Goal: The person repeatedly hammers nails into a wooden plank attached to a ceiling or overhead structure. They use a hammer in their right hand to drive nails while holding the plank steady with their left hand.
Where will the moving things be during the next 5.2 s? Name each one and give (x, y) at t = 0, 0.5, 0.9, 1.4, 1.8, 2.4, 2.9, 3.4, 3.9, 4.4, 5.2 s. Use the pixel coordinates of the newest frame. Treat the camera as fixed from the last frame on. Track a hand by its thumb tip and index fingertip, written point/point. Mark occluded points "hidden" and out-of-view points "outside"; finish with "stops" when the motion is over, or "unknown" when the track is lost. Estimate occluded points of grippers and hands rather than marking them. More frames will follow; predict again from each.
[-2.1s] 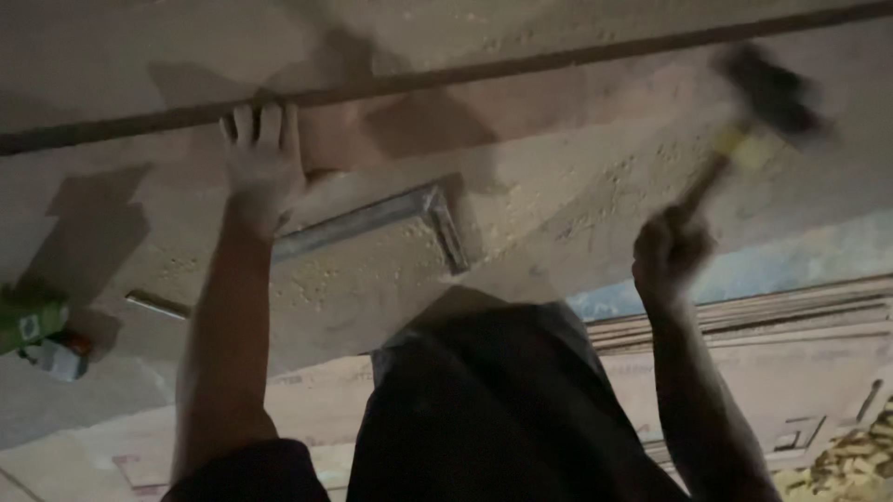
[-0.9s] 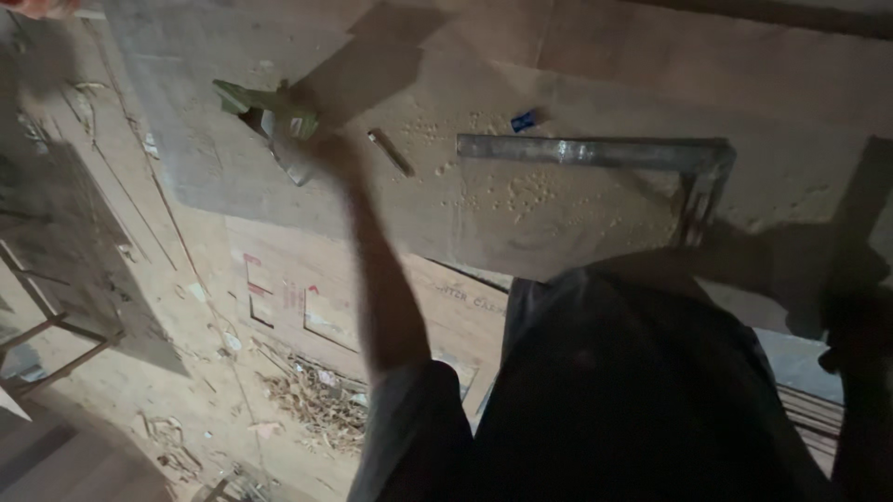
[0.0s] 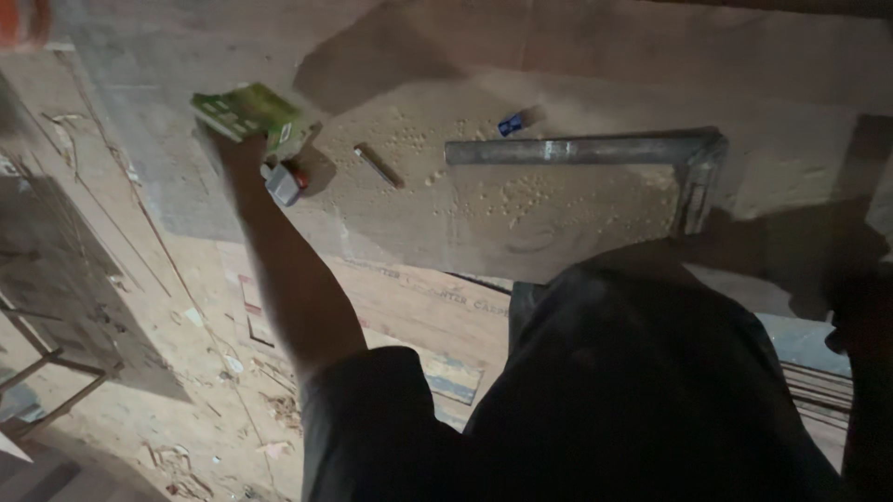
hammer with yellow band: hidden outside (764, 232) (713, 250) (731, 239) (752, 242) (759, 161) (871, 223) (818, 204) (866, 234) (876, 174)
green cardboard nail box: (262, 117) (284, 105) stops
left hand: (270, 100)/(200, 70) (208, 104)/(189, 108) (449, 105)/(447, 98) (729, 99)/(723, 91) (698, 114)/(690, 107) (637, 123)/(679, 31) (651, 114)/(685, 40) (648, 119)/(681, 42) (595, 109)/(623, 25) (577, 103)/(617, 29) (606, 102)/(638, 19)
right hand: (809, 281)/(817, 290) (824, 276)/(827, 286) (721, 300)/(716, 309) (678, 312)/(689, 321) (694, 291)/(699, 296) (713, 274)/(723, 281) (721, 256)/(719, 270) (755, 270)/(749, 284) (757, 270)/(753, 277) (757, 282)/(758, 295) (799, 250)/(801, 265)

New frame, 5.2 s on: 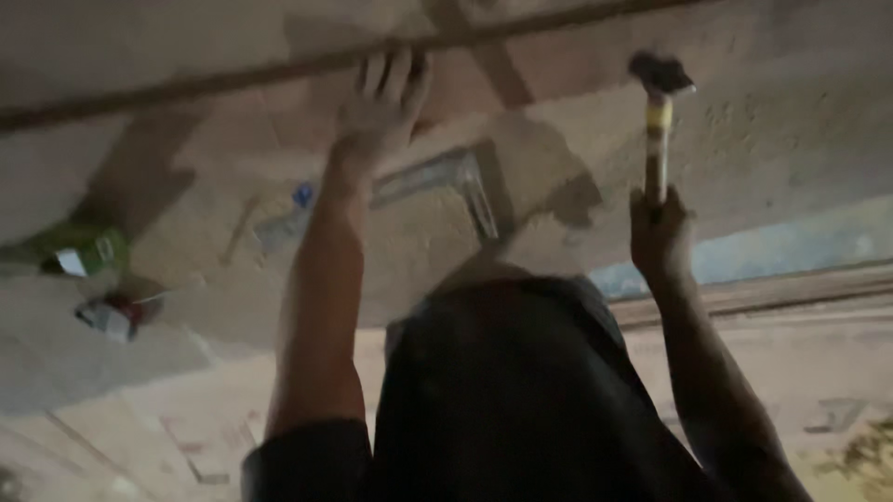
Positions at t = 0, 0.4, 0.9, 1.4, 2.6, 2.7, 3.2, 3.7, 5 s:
hammer with yellow band: (659, 117) (647, 116) (668, 145) (666, 133) (619, 145) (613, 145) (567, 214) (584, 162) (795, 267)
left hand: (439, 128)/(430, 56) (437, 105)/(409, 55) (120, 242)/(104, 244) (135, 225)/(69, 215) (304, 226)/(302, 215) (384, 183)/(382, 176) (497, 73)/(500, 65) (501, 82)/(498, 61) (496, 133)/(464, 58)
right hand: (636, 194)/(645, 205) (619, 203)/(639, 212) (643, 199)/(657, 200) (650, 206)/(667, 208) (613, 220)/(629, 235) (606, 222)/(622, 234) (575, 283)/(584, 285) (578, 229)/(592, 241) (619, 226)/(611, 218)

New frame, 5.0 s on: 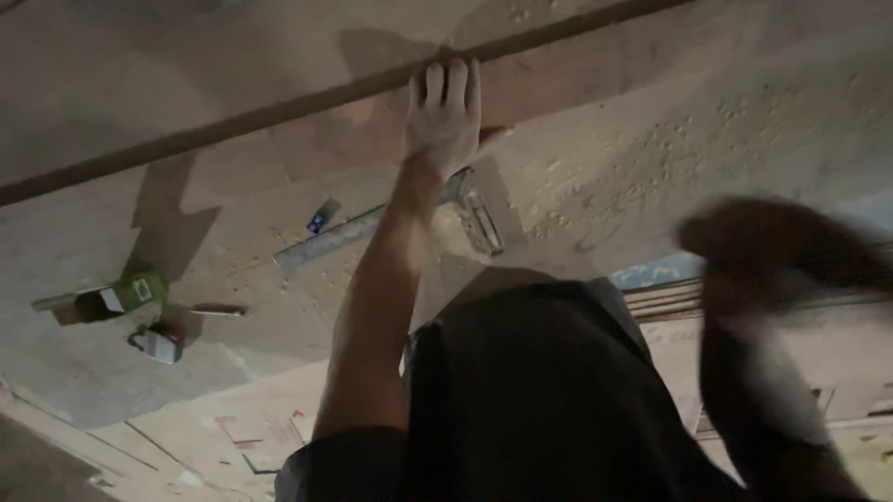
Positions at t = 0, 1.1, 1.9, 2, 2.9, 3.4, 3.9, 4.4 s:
hammer with yellow band: (837, 251) (655, 86) hidden hidden hidden (697, 84) (615, 171) (590, 183)
green cardboard nail box: (112, 298) (112, 298) (112, 298) (112, 298) (156, 265) (116, 287) (91, 311) (91, 311)
left hand: (508, 132)/(469, 60) (487, 93)/(446, 18) (523, 79)/(477, 4) (516, 69)/(477, 0) (179, 223)/(155, 221) (134, 233)/(77, 238) (78, 341)/(85, 346) (430, 128)/(426, 121)
right hand: (642, 217)/(633, 208) (641, 165)/(650, 173) (721, 150)/(734, 165) (721, 150)/(733, 165) (666, 147)/(680, 161) (661, 165)/(675, 180) (606, 230)/(612, 236) (588, 254)/(597, 256)

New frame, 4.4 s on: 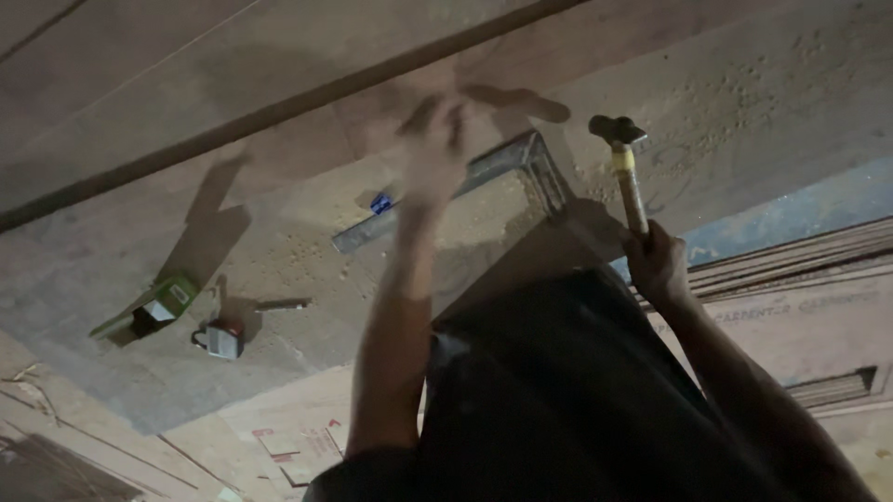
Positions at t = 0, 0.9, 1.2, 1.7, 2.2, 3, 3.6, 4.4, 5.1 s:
hammer with yellow band: (624, 162) (579, 142) (644, 161) (655, 172) (607, 133) (584, 83) outside (669, 103) (744, 116)
left hand: (462, 114)/(458, 108) (513, 84)/(508, 78) (505, 104)/(490, 52) (466, 133)/(432, 66) (468, 127)/(418, 52) (471, 127)/(427, 58) (477, 121)/(430, 53) (470, 114)/(437, 38) (232, 264)/(220, 261)
right hand: (627, 234)/(635, 237) (594, 205)/(600, 208) (619, 205)/(621, 206) (624, 195)/(634, 189) (626, 204)/(638, 204) (633, 175)/(642, 166) (645, 185)/(648, 165) (667, 186)/(664, 207) (697, 148)/(712, 167)

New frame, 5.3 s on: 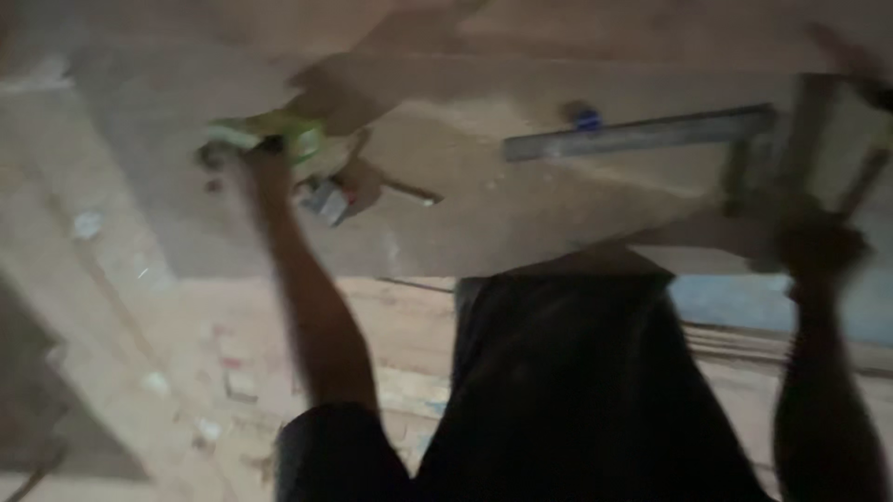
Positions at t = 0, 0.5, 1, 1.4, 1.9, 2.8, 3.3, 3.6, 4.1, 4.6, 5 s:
hammer with yellow band: (871, 167) (810, 150) (743, 148) (711, 173) (658, 221) (657, 154) (692, 145) (699, 206) (687, 125) (840, 219) (889, 265)
green cardboard nail box: (268, 139) (241, 137) (245, 147) (298, 150) stops
thin metal nail: hidden hidden hidden hidden hidden (606, 98) (623, 90) (633, 85) hidden hidden hidden
left hand: (272, 140)/(245, 137) (228, 134)/(200, 122) (199, 153)/(183, 139) (418, 122)/(412, 114) (584, 80)/(600, 65) (627, 95)/(630, 71) (588, 100)/(606, 42) (583, 111)/(606, 54) (598, 105)/(607, 57) (604, 103)/(615, 44) (593, 104)/(616, 43)
right hand: (781, 218)/(793, 239) (748, 224)/(752, 241) (706, 226)/(711, 238) (681, 245)/(684, 256) (643, 282)/(649, 294) (656, 230)/(658, 245) (671, 235)/(676, 240) (686, 237)/(691, 240) (693, 222)/(704, 226) (741, 209)/(749, 222) (726, 224)/(735, 223)

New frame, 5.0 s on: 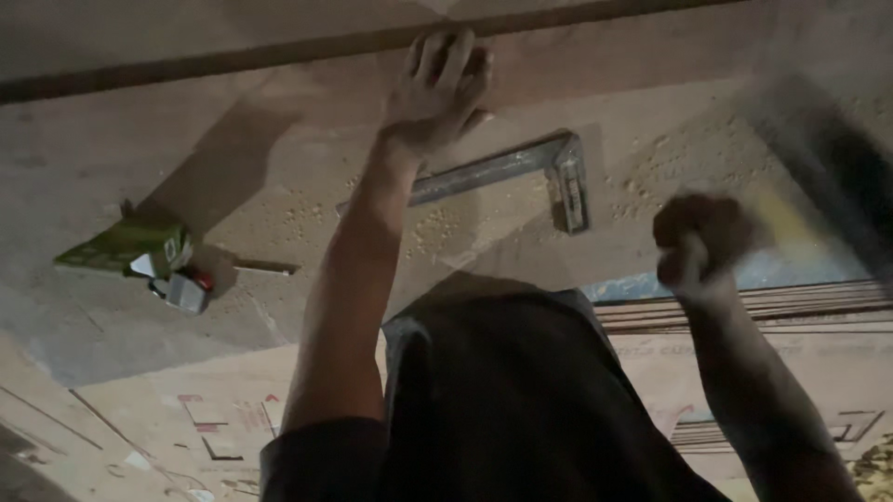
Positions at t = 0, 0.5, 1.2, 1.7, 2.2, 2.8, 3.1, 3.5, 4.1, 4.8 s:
hammer with yellow band: (781, 220) (681, 119) (700, 142) (719, 139) (708, 150) (673, 117) (620, 177) (566, 250) (585, 159) (579, 117)
green cardboard nail box: (135, 247) (135, 247) (135, 247) (163, 222) (155, 226) (133, 253) stops
left hand: (485, 114)/(487, 55) (505, 102)/(500, 37) (408, 145)/(397, 130) (188, 199)/(147, 187) (188, 202)/(142, 192) (73, 261)/(61, 271) (410, 107)/(408, 97) (493, 71)/(490, 63) (500, 74)/(498, 75) (514, 75)/(512, 70)
right hand: (635, 205)/(644, 203) (663, 199)/(658, 213) (666, 155)/(680, 169) (684, 157)/(695, 161) (683, 164)/(697, 156) (647, 197)/(660, 207) (606, 250)/(605, 268) (570, 315)/(579, 313) (580, 219)/(591, 230) (583, 210)/(593, 213)

